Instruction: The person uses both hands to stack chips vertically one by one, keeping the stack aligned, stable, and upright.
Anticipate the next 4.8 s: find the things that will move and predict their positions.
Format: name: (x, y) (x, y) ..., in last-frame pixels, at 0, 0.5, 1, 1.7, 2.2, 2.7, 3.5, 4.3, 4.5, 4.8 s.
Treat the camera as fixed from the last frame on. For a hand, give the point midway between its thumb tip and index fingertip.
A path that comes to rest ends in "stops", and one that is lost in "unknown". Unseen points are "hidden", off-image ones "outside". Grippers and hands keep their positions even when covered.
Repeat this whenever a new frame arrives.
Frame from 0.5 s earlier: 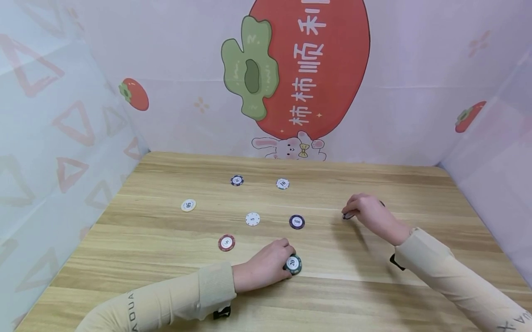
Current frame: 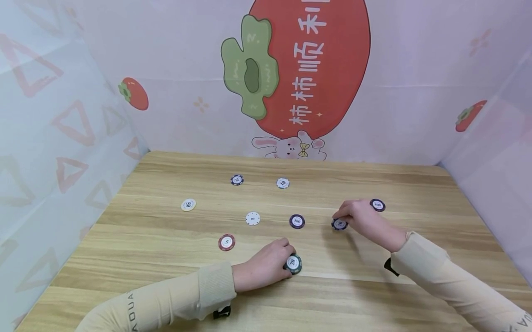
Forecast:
blue 10 poker chip: (339, 223) (331, 234) (322, 240) (311, 253) (304, 259) (298, 263) stops
right hand: (335, 220) (328, 228) (320, 235) (309, 247) (303, 254) (298, 257) (295, 260) (298, 250) (306, 244) (319, 234)

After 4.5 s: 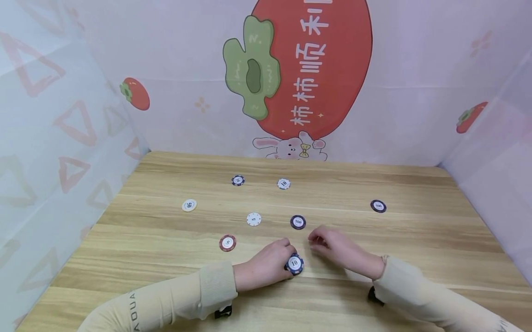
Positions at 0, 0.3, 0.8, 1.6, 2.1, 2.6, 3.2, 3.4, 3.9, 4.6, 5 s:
purple 500 poker chip: (378, 206) (378, 206) (378, 206) (375, 206) (373, 206) (376, 205) (377, 209) (377, 211) (366, 218) (353, 230) (347, 235)
right hand: (307, 245) (320, 235) (338, 217) (364, 206) (369, 205) (372, 205) (371, 208) (371, 210) (360, 218) (349, 225) (344, 229)

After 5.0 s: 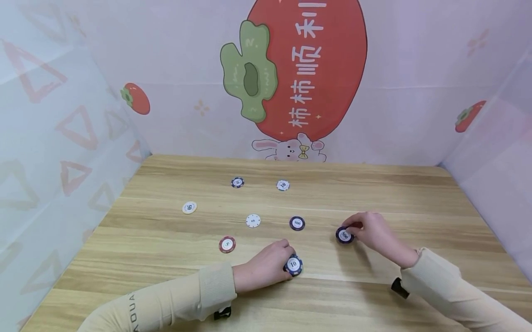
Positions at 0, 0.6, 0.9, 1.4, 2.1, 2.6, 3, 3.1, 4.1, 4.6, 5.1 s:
purple 500 poker chip: (344, 235) (335, 241) (329, 243) (318, 249) (306, 259) (300, 262) (296, 264) stops
right hand: (343, 230) (335, 237) (329, 240) (318, 246) (307, 256) (301, 259) (298, 261) (298, 261) (292, 247) (289, 235) (292, 228)

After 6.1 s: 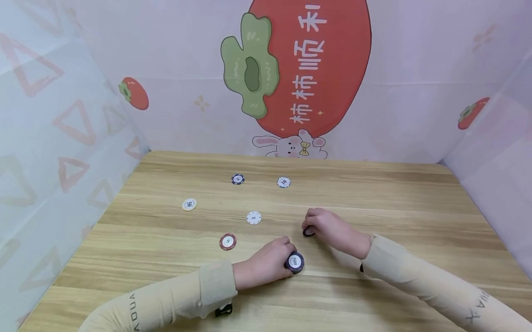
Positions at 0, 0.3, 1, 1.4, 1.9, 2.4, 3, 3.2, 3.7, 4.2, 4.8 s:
purple 500 poker chip: (309, 231) (311, 235) (309, 245) (307, 251) (302, 258) (297, 260) stops
left hand: (290, 267) (290, 267) (290, 268) (290, 268) (290, 267) (290, 268) (290, 268) (290, 267) (283, 257) (277, 230) (279, 192)
right hand: (302, 231) (304, 232) (306, 239) (304, 246) (300, 253) (295, 256) (293, 255) (291, 257) (292, 265) (289, 268) (288, 269)

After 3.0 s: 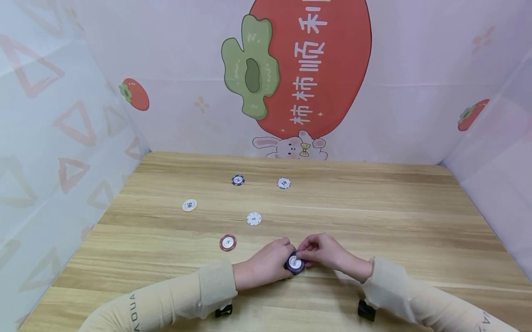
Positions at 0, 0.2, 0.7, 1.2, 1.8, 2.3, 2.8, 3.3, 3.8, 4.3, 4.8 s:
white 10 poker chip: (283, 184) (283, 184) (283, 184) (283, 184) (283, 184) (285, 183) (285, 183) (287, 187) (287, 190) (285, 194) (286, 202)
left hand: (291, 269) (290, 268) (283, 258) (277, 231) (279, 193) (283, 180) (281, 182) (281, 188) (284, 189) (284, 189) (285, 200)
right hand: (293, 256) (292, 259) (292, 267) stops

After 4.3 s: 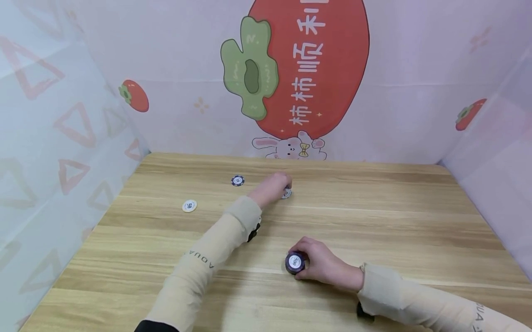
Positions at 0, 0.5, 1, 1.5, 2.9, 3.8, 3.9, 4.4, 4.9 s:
white 10 poker chip: (285, 194) (286, 202) (284, 217) (283, 232) (286, 259) (294, 261) stops
left hand: (284, 190) (285, 200) (284, 215) (282, 230) (280, 258) (286, 259) (286, 259) (283, 251) (272, 230)

